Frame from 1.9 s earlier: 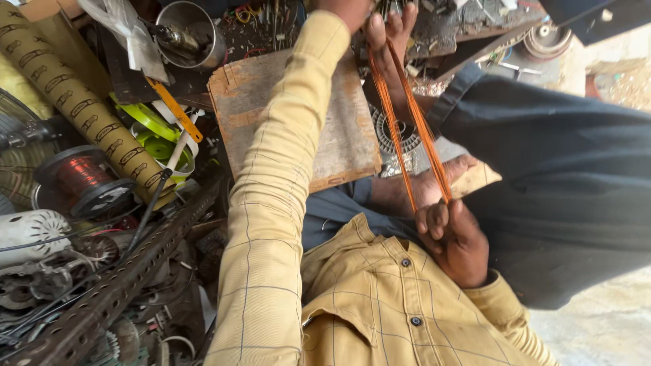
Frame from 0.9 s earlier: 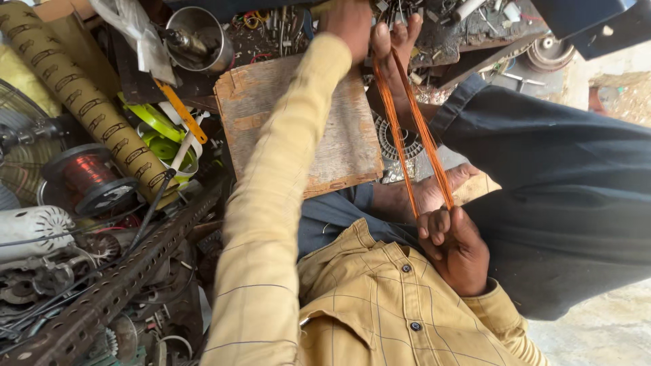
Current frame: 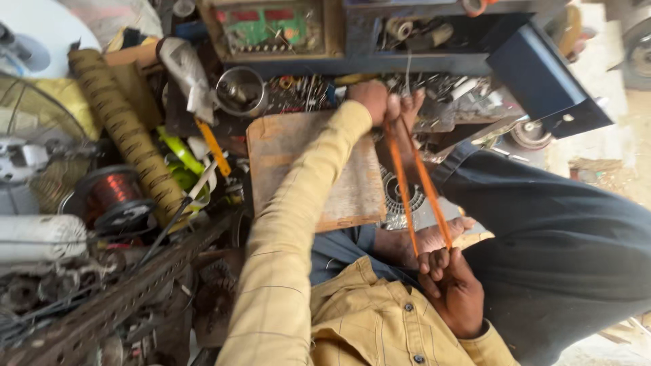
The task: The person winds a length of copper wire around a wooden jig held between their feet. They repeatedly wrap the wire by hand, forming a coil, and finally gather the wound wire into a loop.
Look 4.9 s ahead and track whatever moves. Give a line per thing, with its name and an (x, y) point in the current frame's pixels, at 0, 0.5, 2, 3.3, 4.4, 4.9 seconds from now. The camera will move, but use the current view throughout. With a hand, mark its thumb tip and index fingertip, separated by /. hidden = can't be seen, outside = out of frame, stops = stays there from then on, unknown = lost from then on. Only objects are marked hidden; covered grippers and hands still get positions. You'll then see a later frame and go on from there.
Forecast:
copper wire coil: (425, 183) (416, 180) (426, 206) (419, 182) (419, 188) (433, 193)
left hand: (385, 98)/(381, 97) (450, 285)/(448, 268) (451, 162)/(447, 155) (383, 96)/(381, 93) (384, 91)/(381, 88) (418, 300)/(413, 293)
right hand: (462, 250)/(446, 265) (450, 261)/(435, 263) (457, 251)/(439, 267) stops

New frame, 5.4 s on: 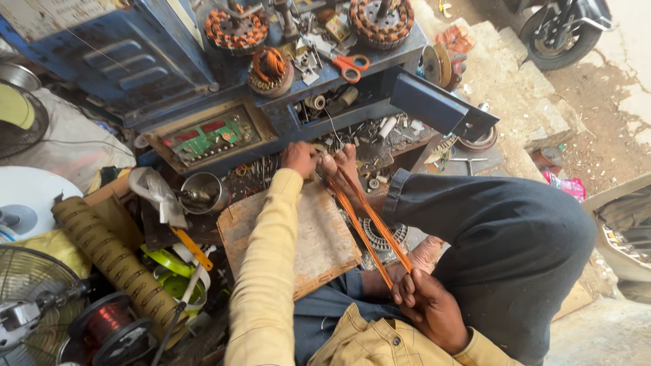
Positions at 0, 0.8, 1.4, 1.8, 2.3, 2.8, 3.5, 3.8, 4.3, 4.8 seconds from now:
copper wire coil: (376, 220) (379, 222) (384, 225) (379, 222) (384, 222) (378, 221) (387, 241) (376, 221) (375, 225) (364, 229)
left hand: (318, 158)/(316, 156) (333, 148)/(331, 147) (427, 321)/(418, 313) (331, 151)/(326, 149) (394, 310)/(390, 308) (325, 152)/(324, 152) (396, 207)/(386, 208) (331, 151)/(327, 150) (315, 178)/(314, 181) (319, 262)/(315, 243)
right hand: (421, 270)/(413, 290) (422, 269)/(412, 292) (425, 271)/(409, 282) (421, 267)/(413, 291) (423, 268)/(410, 283) (421, 266)/(415, 291) (419, 267)/(406, 283) (418, 269)/(412, 288) (417, 273)/(410, 287) (402, 280)/(387, 289)

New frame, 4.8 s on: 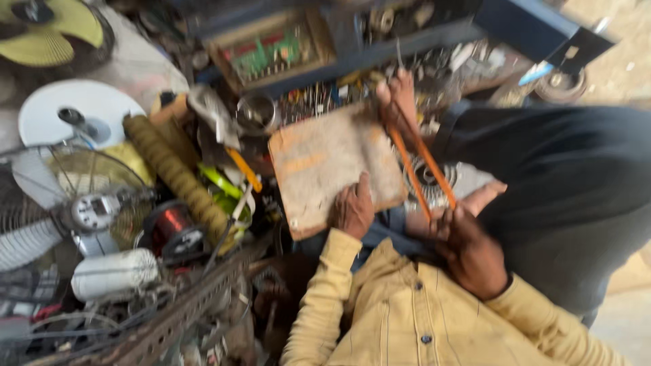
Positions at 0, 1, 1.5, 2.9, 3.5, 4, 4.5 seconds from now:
copper wire coil: (426, 159) (424, 154) (434, 157) (439, 154) (446, 158) (440, 158) (432, 161)
left hand: (369, 193)/(367, 173) (401, 203)/(404, 184) (384, 150)/(381, 149) unknown
right hand: (461, 214)/(443, 222) (465, 207)/(454, 221) (478, 206)/(469, 221) (475, 205)/(463, 216) (477, 201)/(463, 213) (475, 198)/(459, 207) (464, 208)/(452, 218)

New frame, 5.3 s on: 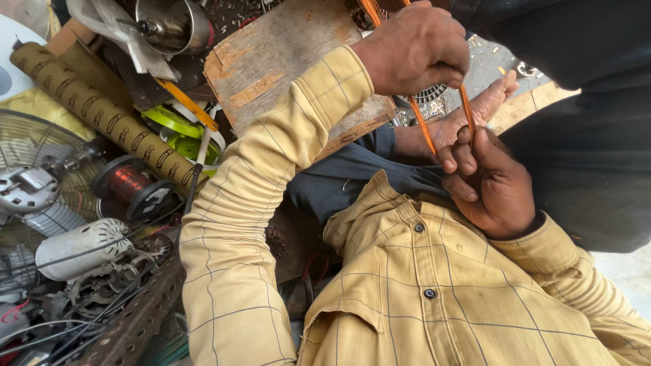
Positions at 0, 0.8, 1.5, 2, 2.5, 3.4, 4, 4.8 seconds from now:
copper wire coil: (448, 86) (431, 51) (411, 38) (412, 31) (419, 48) (411, 52) (415, 20) (412, 38)
left hand: (461, 84)/(451, 73) (340, 25)/(334, 33) unknown
right hand: (488, 129)/(465, 138) (483, 140)/(473, 148) (482, 135)/(463, 153) (485, 134)/(467, 150) (481, 135)/(460, 152) (478, 137)/(455, 156) (486, 129)/(465, 148) (479, 132)/(464, 154)

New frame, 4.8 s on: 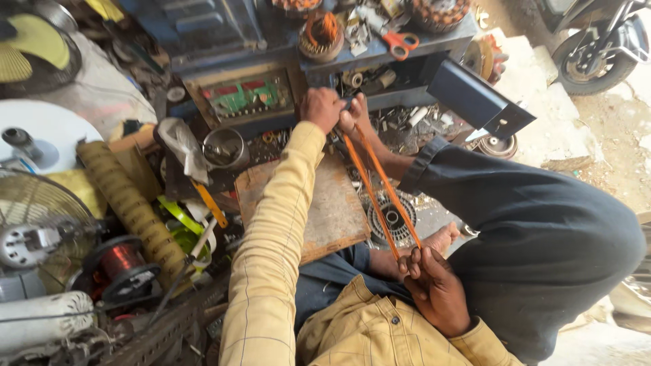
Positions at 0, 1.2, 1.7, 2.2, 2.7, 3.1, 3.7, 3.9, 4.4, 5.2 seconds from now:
copper wire coil: (387, 185) (387, 181) (388, 196) (387, 181) (385, 179) (386, 180) (383, 175) (390, 191) (389, 182) (372, 176)
left hand: (345, 101)/(337, 104) (345, 178)/(342, 178) unknown
right hand: (429, 249)/(421, 263) (432, 246)/(420, 259) (426, 251)/(414, 263) (433, 248)/(419, 259) (432, 252)/(411, 257) (433, 248)/(417, 260) (426, 267)/(418, 271) (431, 252)/(419, 264) (433, 248)/(419, 261) (419, 266)/(413, 265)

